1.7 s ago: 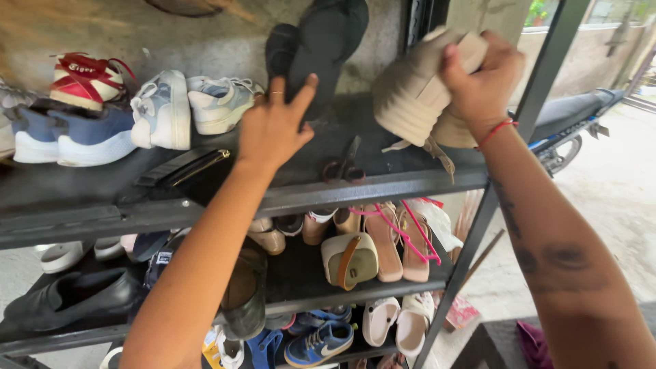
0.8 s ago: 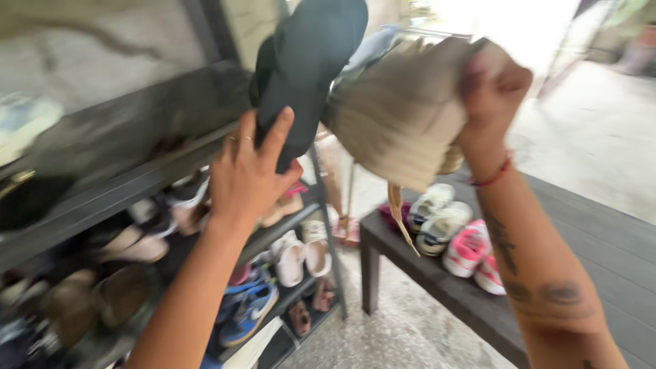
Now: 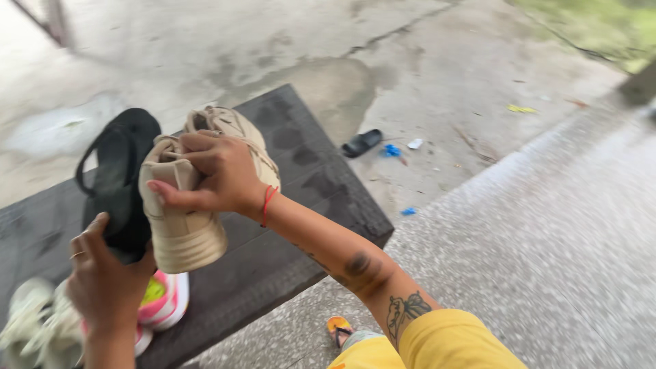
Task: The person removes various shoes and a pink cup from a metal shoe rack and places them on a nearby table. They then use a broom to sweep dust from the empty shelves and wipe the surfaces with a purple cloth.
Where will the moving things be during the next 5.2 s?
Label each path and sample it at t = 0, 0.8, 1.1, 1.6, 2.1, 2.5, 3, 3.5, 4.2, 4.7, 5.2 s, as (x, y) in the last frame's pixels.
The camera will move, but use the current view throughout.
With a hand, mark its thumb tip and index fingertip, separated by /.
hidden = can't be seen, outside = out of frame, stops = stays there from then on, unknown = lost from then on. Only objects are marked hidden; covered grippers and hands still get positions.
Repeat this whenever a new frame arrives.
black flip-flops: (121, 179) (156, 161) (68, 195) (90, 214) (88, 211) (79, 219) (52, 231) stops
pair of beige sneakers: (200, 184) (210, 167) (113, 194) (127, 200) (127, 202) (132, 205) (118, 210) stops
left hand: (155, 241)/(103, 222) (178, 208)/(142, 181) (101, 234)/(60, 216) (127, 250)/(101, 232) (127, 243)/(101, 237) (118, 251)/(92, 244) (121, 256)/(96, 245) (101, 352)/(68, 354) outside unknown
right hand: (157, 187)/(173, 171) (205, 140)/(224, 150) (108, 171)/(120, 171) (123, 239)/(133, 219) (141, 246)/(129, 208) (168, 226)/(147, 211) (143, 253)/(125, 229) (104, 355)/(70, 351) outside unknown

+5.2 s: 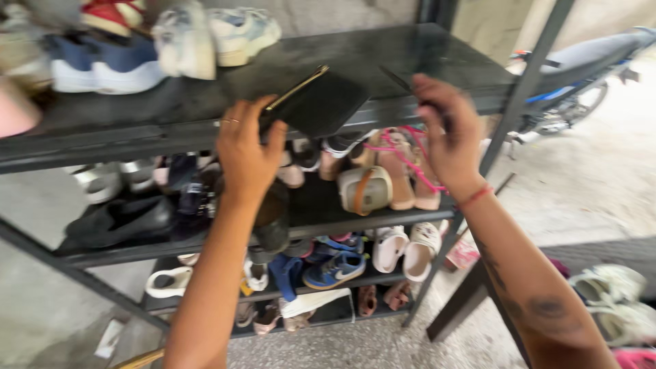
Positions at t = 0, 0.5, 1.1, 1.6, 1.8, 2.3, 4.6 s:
black wallet: (318, 103) (532, 191) outside outside outside outside outside
scissors: (420, 97) outside outside outside outside outside outside
left hand: (280, 123)/(269, 99) (502, 207)/(462, 173) outside outside outside outside outside
right hand: (421, 107)/(420, 96) outside outside outside outside outside (270, 75)/(256, 42)

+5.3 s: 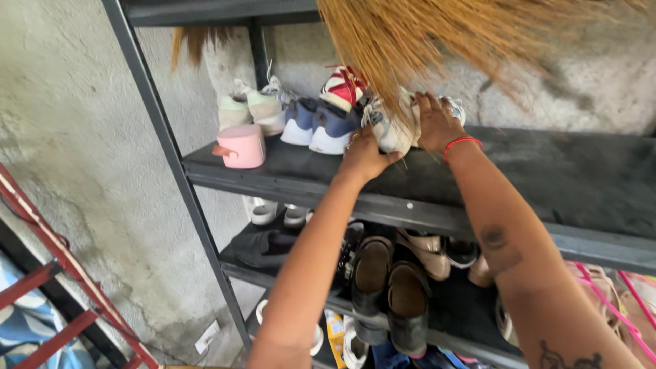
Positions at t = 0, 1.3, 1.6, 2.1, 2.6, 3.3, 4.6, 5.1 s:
light blue and white sneaker: (392, 123) outside outside hidden hidden outside hidden hidden
light blue and white sneaker: (446, 113) outside outside hidden hidden hidden hidden hidden
left hand: (399, 157)/(368, 122) outside outside unknown
right hand: (420, 141)/(419, 94) outside outside unknown

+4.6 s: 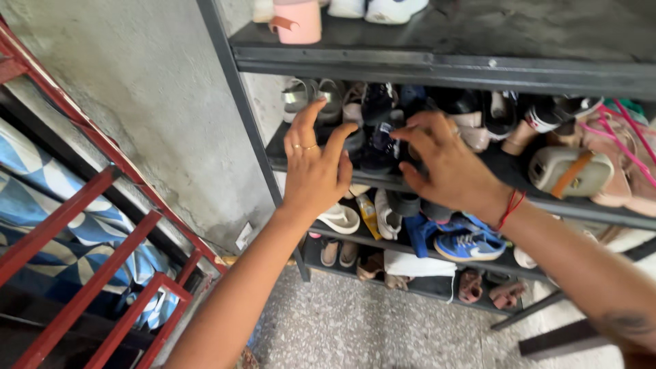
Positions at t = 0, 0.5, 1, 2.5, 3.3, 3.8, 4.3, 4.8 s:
red and white Tiger sneaker: outside outside outside outside (481, 6) (464, 5) (525, 23) (655, 107)
red and white Tiger sneaker: outside outside (462, 11) (463, 16) (528, 22) (525, 1) outside outside
pair of navy sneakers with white soles: (377, 9) (377, 9) (377, 9) (377, 9) (377, 9) outside (397, 4) outside
left hand: (343, 155)/(352, 126) (375, 50)/(376, 23) outside outside (487, 16)/outside (395, 17)/outside (413, 2)/outside outside
right hand: (405, 168)/(396, 134) outside (461, 30)/(457, 30) (449, 21)/(457, 16) (482, 39)/(494, 13) (452, 35)/(480, 20) (539, 47)/(572, 34) outside

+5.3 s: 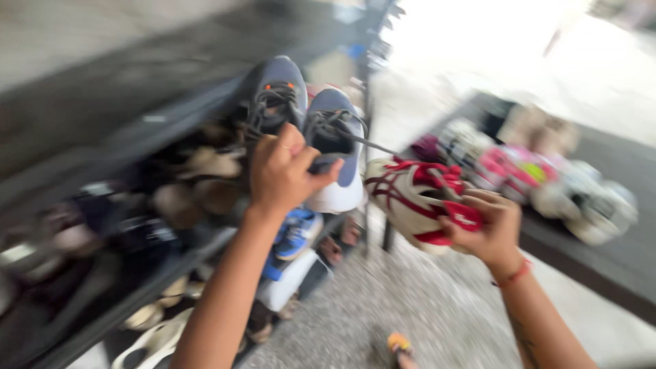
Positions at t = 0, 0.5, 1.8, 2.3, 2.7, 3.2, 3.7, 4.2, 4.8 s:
red and white Tiger sneaker: (415, 200) (585, 300) outside outside stops
pair of navy sneakers with white soles: (310, 133) (570, 232) (630, 258) outside stops
left hand: (339, 162)/(311, 160) (565, 212)/(531, 207) (623, 305)/(623, 289) (608, 285)/(626, 264) (458, 247)/(462, 220) (202, 296)/(176, 270) outside outside outside
right hand: (442, 223)/(458, 206) (607, 310)/(624, 304) outside outside (467, 247)/(472, 218) (245, 311)/(211, 288) (16, 270)/outside outside outside

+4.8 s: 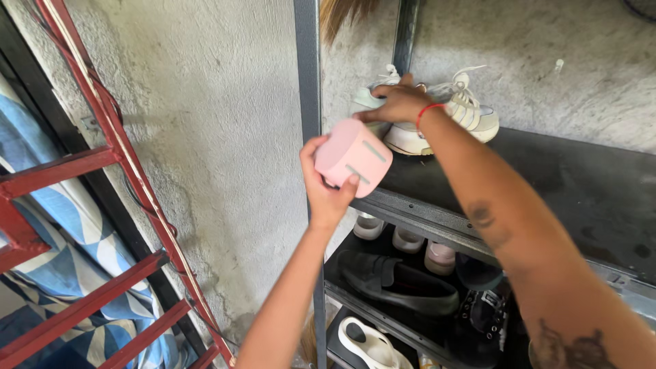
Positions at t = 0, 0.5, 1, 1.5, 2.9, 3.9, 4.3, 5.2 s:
pink cup with strap: (354, 158) (362, 191) (489, 266) outside hidden hidden hidden hidden
pair of white and mint sneakers: (425, 118) (467, 103) outside hidden hidden hidden hidden hidden
left hand: (358, 175)/(322, 140) (363, 207)/(323, 162) (475, 268)/(425, 207) outside unknown
right hand: (357, 122)/(376, 94) (447, 82)/(476, 73) outside unknown

